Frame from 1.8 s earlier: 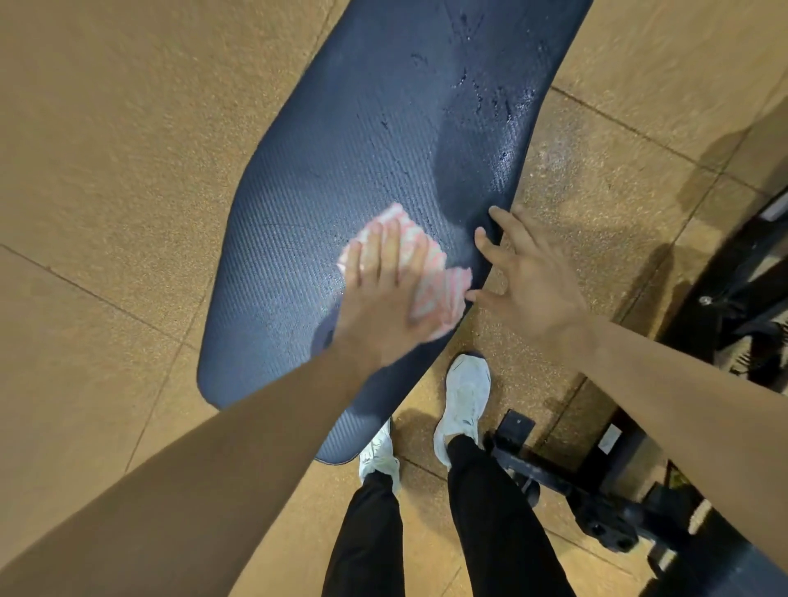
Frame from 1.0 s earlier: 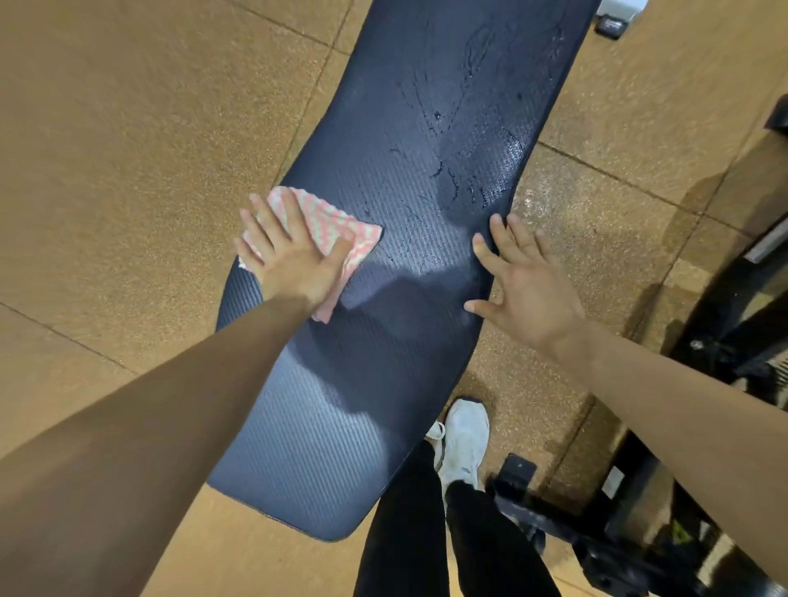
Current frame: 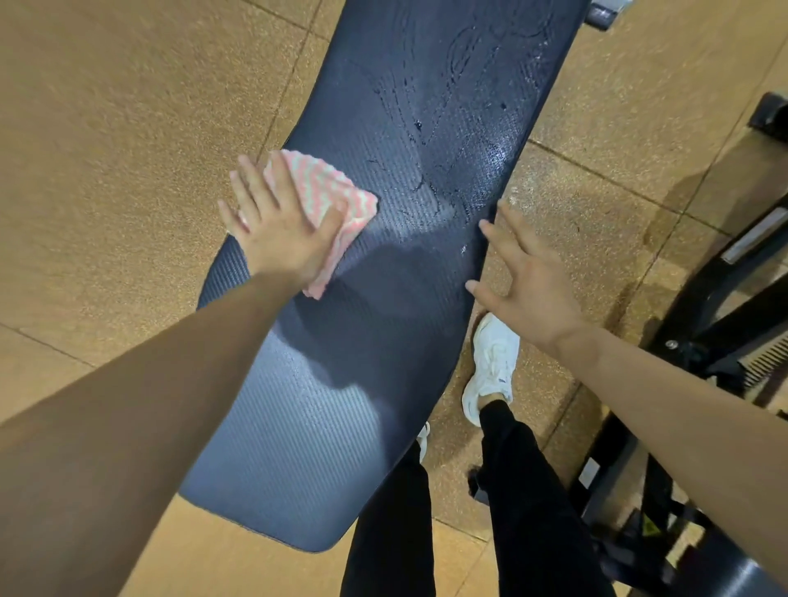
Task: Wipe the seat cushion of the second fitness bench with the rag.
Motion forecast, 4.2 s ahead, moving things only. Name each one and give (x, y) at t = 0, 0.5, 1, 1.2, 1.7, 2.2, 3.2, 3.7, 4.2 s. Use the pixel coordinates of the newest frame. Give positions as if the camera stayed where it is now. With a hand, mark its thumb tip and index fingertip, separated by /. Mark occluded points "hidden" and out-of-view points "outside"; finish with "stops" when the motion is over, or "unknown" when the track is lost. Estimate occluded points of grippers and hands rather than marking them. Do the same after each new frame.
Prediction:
pink and white striped rag: (318, 215) (433, 222) (351, 150) (388, 147) (450, 186) (428, 178) (361, 121) (458, 119) (395, 70)
left hand: (337, 204)/(270, 161) (479, 255)/(422, 191) (362, 119)/(286, 85) (429, 142)/(360, 93) (471, 209)/(435, 144) (432, 246)/(423, 199) (410, 140)/(355, 97) (522, 180)/(492, 115) (430, 76)/(376, 38)
right hand: (472, 279)/(488, 218) (492, 164)/(525, 91) (493, 163)/(523, 92) (494, 162)/(518, 90) (521, 155)/(517, 89) (526, 139)/(520, 77) (521, 146)/(515, 88) (552, 115)/(543, 85) outside

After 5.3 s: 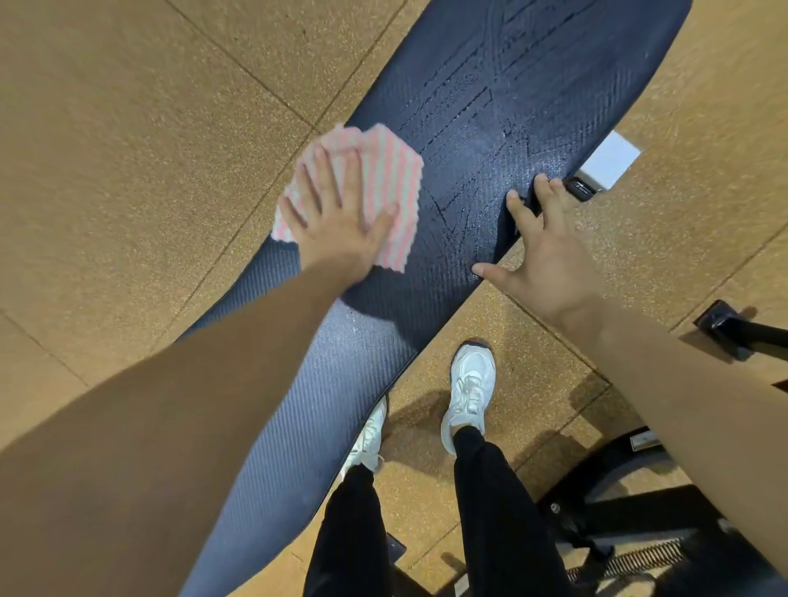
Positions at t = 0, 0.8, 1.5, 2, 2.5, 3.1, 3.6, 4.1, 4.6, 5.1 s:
pink and white striped rag: (357, 195) (451, 222) (434, 128) (443, 146) (450, 83) (502, 62) (508, 82) outside outside outside
left hand: (389, 203)/(345, 155) (494, 287)/(478, 229) (483, 169)/(449, 105) (479, 180)/(452, 116) (514, 113)/(465, 58) (554, 99)/(520, 23) (576, 131)/(531, 68) outside (677, 42)/outside (630, 26)/(626, 18)
right hand: (477, 261)/(518, 188) (538, 171)/(594, 94) (541, 161)/(592, 84) (546, 161)/(590, 92) (608, 101)/(631, 65) (632, 59)/outside (638, 57)/outside (664, 25)/outside (708, 8)/outside (643, 39)/outside

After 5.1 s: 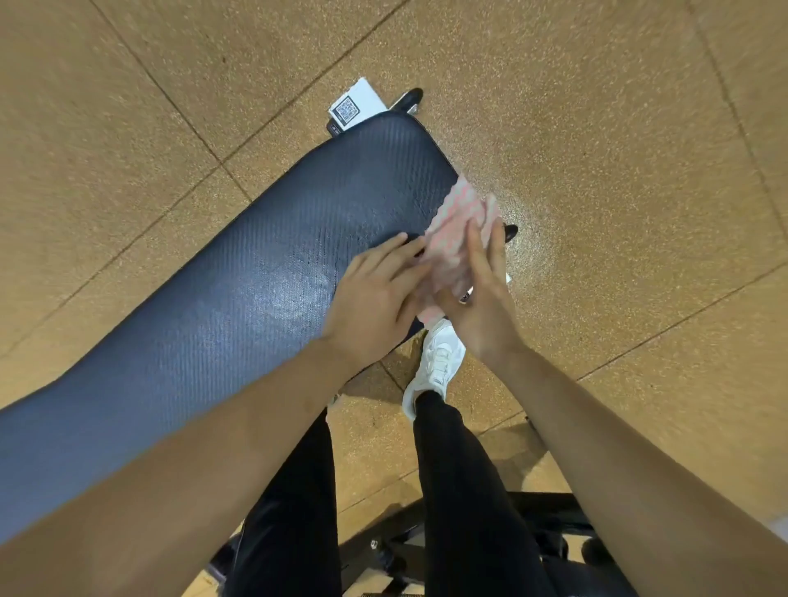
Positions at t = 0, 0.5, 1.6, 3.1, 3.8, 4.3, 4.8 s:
pink and white striped rag: (458, 240) (433, 207) (296, 207) (144, 352) (68, 407) outside outside
left hand: (414, 286)/(427, 263) (350, 251)/(311, 191) (214, 333)/(172, 302) (122, 432)/(64, 431) (38, 489)/(2, 483) (36, 506)/(0, 497) outside
right hand: (436, 284)/(470, 218) (416, 174)/(420, 179) (260, 217)/(259, 189) (107, 363)/(120, 335) (35, 417)/(44, 392) outside outside

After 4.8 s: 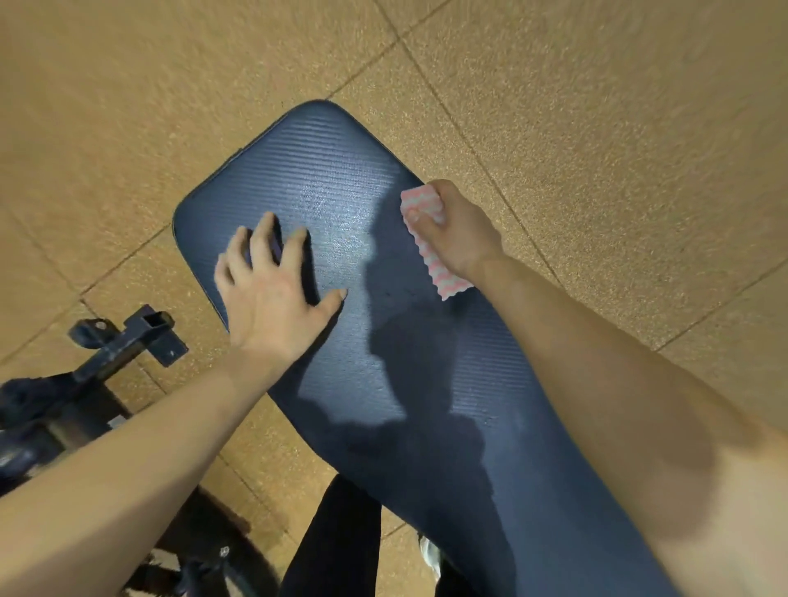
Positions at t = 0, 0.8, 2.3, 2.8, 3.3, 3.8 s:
pink and white striped rag: (428, 240) (291, 152) (212, 234) (256, 322) (327, 417) (428, 505)
left hand: (340, 292)/(299, 236) (338, 286)/(292, 225) (233, 231)/(162, 210) (296, 337)/(215, 314) (364, 430)/(310, 412) (453, 520)/(432, 508)
right hand: (417, 208)/(423, 194) (249, 133)/(254, 85) (352, 214)/(367, 144) (395, 296)/(407, 246) (466, 437)/(479, 384) (523, 544)/(525, 491)

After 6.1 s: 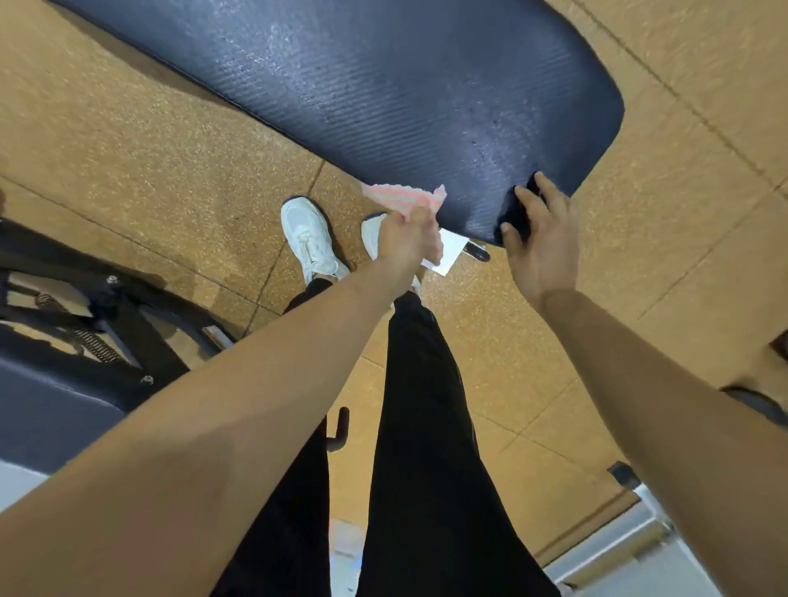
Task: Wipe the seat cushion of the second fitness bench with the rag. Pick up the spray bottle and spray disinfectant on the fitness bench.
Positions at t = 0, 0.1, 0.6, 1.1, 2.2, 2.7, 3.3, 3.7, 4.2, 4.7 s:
pink and white striped rag: (410, 209) (420, 213) (426, 200) (477, 241) (508, 172) (405, 293) outside outside outside outside
left hand: (425, 212)/(419, 234) (430, 211)/(429, 229) (411, 213)/(422, 224) (391, 179)/(379, 189) (393, 179)/(383, 187) (379, 274)/(391, 270) outside outside outside outside
right hand: (512, 226)/(526, 192) (502, 240)/(531, 214) (424, 216)/(406, 209) (488, 255)/(485, 252) (511, 188)/(521, 162) (408, 294)/(399, 272) outside/(314, 588) outside outside outside

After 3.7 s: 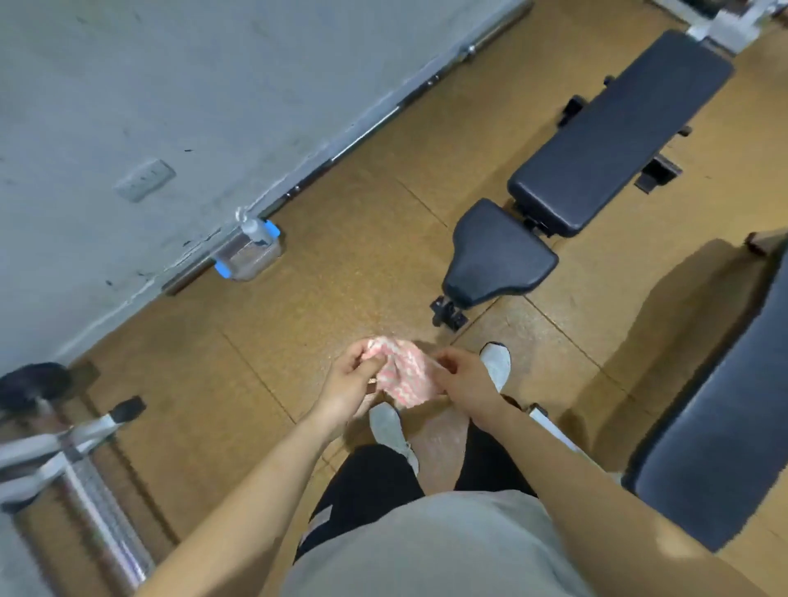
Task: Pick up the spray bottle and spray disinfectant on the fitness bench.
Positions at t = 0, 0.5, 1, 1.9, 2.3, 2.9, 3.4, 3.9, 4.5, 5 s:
pink and white striped rag: (401, 370) (168, 416) (11, 329) (158, 306) (155, 284) (123, 271) (67, 219) (131, 98) (293, 103) (402, 66)
white spray bottle with teal label: (254, 228) (254, 228) (254, 228) (254, 228) (235, 235) (210, 282) (192, 258) (266, 202) (371, 202) (437, 196)
left hand: (382, 360)/(389, 354) (164, 403)/(160, 420) (9, 321)/(20, 329) (161, 305)/(160, 309) (156, 284)/(158, 286) (123, 260)/(139, 273) (69, 260)/(76, 235) (132, 154)/(142, 89) (281, 141)/(315, 118) (375, 85)/(412, 93)
right hand: (429, 367)/(428, 371) (162, 392)/(157, 394) (111, 295)/(118, 293) (209, 231)/(221, 233) (193, 220)/(197, 223) (163, 214)/(157, 223) (145, 169)/(140, 177) (235, 106)/(260, 125) (388, 102)/(401, 114) (486, 102)/(492, 137)

